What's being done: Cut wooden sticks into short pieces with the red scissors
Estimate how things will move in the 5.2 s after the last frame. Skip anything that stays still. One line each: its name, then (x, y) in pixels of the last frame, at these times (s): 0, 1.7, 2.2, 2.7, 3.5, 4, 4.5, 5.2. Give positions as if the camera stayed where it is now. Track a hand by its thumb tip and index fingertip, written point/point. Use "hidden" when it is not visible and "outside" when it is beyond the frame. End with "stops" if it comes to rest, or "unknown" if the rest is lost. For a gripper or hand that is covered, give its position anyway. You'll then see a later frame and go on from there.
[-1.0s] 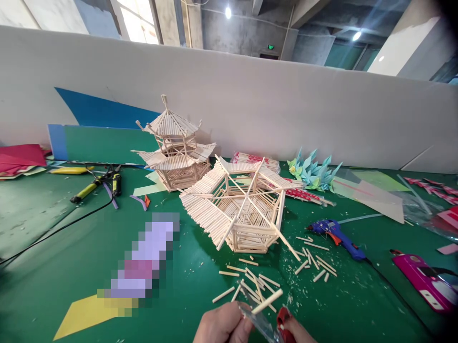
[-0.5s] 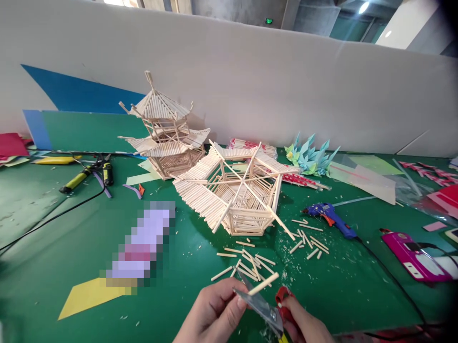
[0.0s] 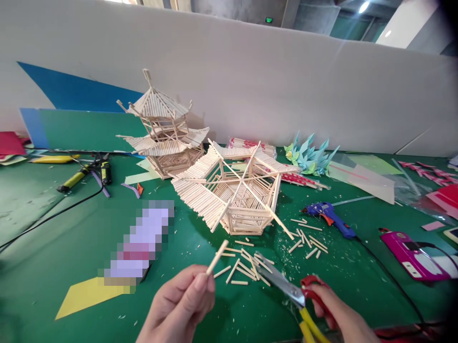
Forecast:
red and yellow scissors: (299, 297) (310, 278) stops
short wooden stick: (216, 259) hidden hidden hidden (242, 273) (244, 271) (245, 269) (248, 273)

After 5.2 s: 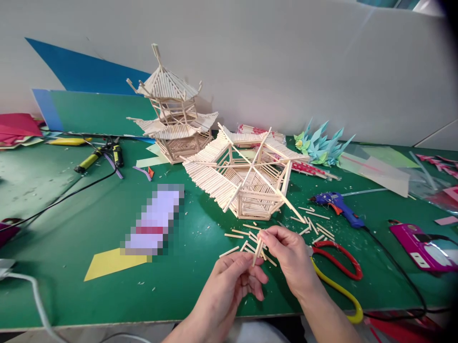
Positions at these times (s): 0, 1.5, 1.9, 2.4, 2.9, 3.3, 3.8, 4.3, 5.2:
short wooden stick: (258, 251) (255, 251) (256, 251) (254, 250) (254, 250) (255, 255) (254, 253) (250, 260) (247, 261)
left hand: (254, 254)/(263, 268) (264, 256)/(271, 271) (263, 256)/(270, 270) (262, 256)/(269, 268) (262, 256)/(268, 268) (263, 257)/(270, 268) (262, 257)/(264, 268) (259, 261)/(261, 274) (255, 259)/(259, 269)
right hand: (261, 233)/(264, 248) (260, 249)/(254, 256) (256, 250)/(254, 261) (256, 249)/(255, 260) (254, 252)/(254, 263) (254, 246)/(257, 261) (289, 259)/(284, 251) (326, 260)/(323, 250) unknown

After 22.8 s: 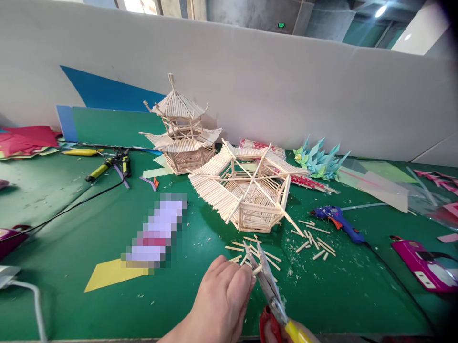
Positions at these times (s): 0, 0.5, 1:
short wooden stick: (257, 271) (268, 288) (254, 258)
left hand: (246, 283)/(253, 296) (252, 289)/(258, 305) (250, 264)/(256, 278)

